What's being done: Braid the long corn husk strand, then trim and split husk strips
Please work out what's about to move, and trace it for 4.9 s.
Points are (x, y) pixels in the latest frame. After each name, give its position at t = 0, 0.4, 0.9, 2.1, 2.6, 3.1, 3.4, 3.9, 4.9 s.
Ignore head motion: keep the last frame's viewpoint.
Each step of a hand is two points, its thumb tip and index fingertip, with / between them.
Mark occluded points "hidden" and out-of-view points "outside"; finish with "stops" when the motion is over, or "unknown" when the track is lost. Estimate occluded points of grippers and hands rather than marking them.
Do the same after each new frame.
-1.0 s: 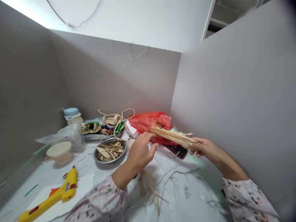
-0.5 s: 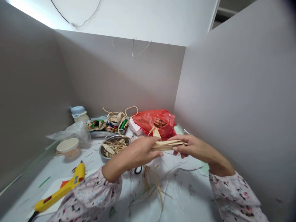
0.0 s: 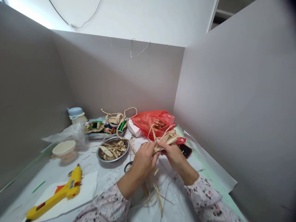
bundle of corn husk strips: (160, 146) (161, 153) (165, 176) (185, 176) (181, 172) (159, 171) (145, 170) (134, 172) (116, 164)
braided corn husk strand: (133, 148) (133, 148) (133, 148) (133, 148) (133, 148) (133, 148) (133, 148) (133, 148) (141, 152)
single corn husk strip: hidden (158, 134) (146, 142) (160, 169) (142, 136) (132, 151) (136, 145) hidden hidden
left hand: (158, 153)/(160, 144) (146, 135)/(151, 141) (151, 141)/(153, 141) (165, 190)/(161, 191) (137, 154)/(143, 142) (143, 153)/(146, 152) (149, 152)/(149, 153) (148, 154)/(148, 149) (127, 145)/(126, 143)
right hand: (159, 141)/(158, 138) (169, 136)/(170, 138) (161, 156)/(159, 160) (174, 135)/(168, 138) (162, 136)/(159, 142) (151, 144)/(149, 147) (144, 146)/(142, 149) (140, 148)/(140, 146) (147, 167)/(148, 167)

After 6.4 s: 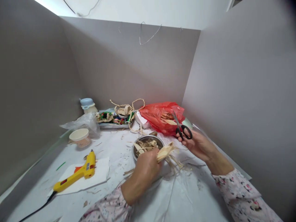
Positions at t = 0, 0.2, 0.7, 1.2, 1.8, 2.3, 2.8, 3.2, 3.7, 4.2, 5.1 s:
bundle of corn husk strips: (155, 160) (147, 160) (142, 159) (139, 157) (141, 157) (142, 158) (139, 155) (133, 152) (134, 153) (134, 154) (133, 155)
black-handled scissors: (180, 128) (180, 130) (163, 135) (164, 136) (166, 133) (168, 135) (168, 135) (172, 149) (166, 149) (166, 151) (165, 153)
left hand: (161, 160)/(161, 157) (163, 150)/(162, 152) (159, 150)/(157, 147) (155, 147)/(154, 139) (157, 152)/(157, 144) (158, 152)/(156, 145) (157, 148)/(155, 143) (149, 138)/(144, 140) (151, 141)/(145, 144) (152, 142)/(147, 143) (150, 143)/(146, 146)
right hand: (184, 130)/(178, 130) (181, 131)/(176, 131) (158, 140)/(161, 130) (158, 141)/(163, 132) (160, 138)/(164, 131) (161, 136)/(167, 131) (160, 136)/(165, 132) (168, 152)/(172, 149) (162, 156)/(164, 152) (162, 157)/(166, 155) (157, 156)/(163, 156)

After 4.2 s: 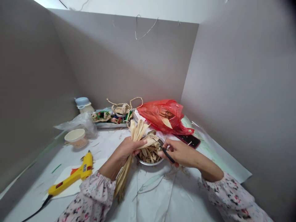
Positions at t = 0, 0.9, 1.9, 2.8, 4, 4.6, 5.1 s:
black-handled scissors: (165, 150) (163, 152) (162, 152) (161, 152) (167, 140) (169, 132) (168, 137)
left hand: (150, 142)/(145, 142) (148, 143)/(144, 146) (147, 144)/(143, 148) (147, 143)/(142, 148) (151, 145)/(147, 148) (154, 142)/(155, 150) (153, 148)/(152, 142)
right hand: (160, 156)/(165, 154) (155, 156)/(162, 155) (154, 153)/(160, 156) (154, 153)/(160, 156) (160, 145)/(163, 141) (163, 139)/(165, 130) (161, 142)/(163, 132)

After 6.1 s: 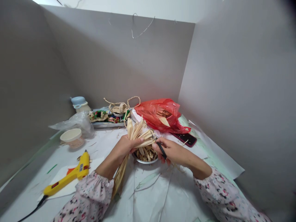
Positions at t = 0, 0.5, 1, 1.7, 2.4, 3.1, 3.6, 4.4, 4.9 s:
left hand: (146, 138)/(143, 140) (145, 138)/(140, 144) (145, 139)/(139, 144) (145, 141)/(139, 146) (145, 142)/(139, 146) (146, 143)/(143, 145) (145, 143)/(142, 145) (143, 135)/(140, 146) (145, 141)/(143, 146)
right hand: (151, 145)/(155, 150) (149, 147)/(155, 153) (150, 144)/(152, 151) (149, 146)/(153, 153) (149, 147)/(154, 155) (149, 145)/(153, 153) (151, 145)/(154, 153) (154, 145)/(160, 151) (153, 148)/(161, 154)

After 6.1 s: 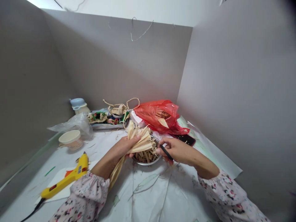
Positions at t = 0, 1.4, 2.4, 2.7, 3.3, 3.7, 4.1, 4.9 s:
left hand: (143, 136)/(142, 146) (145, 139)/(143, 145) (143, 139)/(137, 148) (142, 139)/(136, 147) (144, 140)/(139, 147) (143, 141)/(137, 147) (144, 141)/(137, 148) (147, 144)/(143, 151)

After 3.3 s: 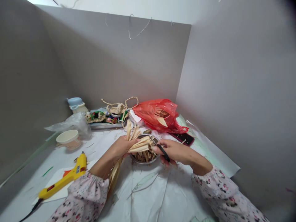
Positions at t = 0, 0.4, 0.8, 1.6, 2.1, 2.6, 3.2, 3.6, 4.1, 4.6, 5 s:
left hand: (142, 139)/(137, 146) (141, 140)/(136, 146) (142, 140)/(136, 147) (146, 143)/(141, 150) (146, 142)/(143, 147) (146, 144)/(143, 149) (145, 147)/(144, 152) (145, 147)/(143, 152) (145, 140)/(141, 151) stops
right hand: (150, 150)/(158, 154) (150, 149)/(158, 153) (150, 150)/(159, 154) (151, 157)/(157, 155) (150, 156)/(156, 156) (151, 159)/(157, 159) (149, 158)/(157, 160) (149, 158)/(155, 158) (154, 157)/(158, 156) (152, 159)/(156, 156) (151, 158)/(156, 155)

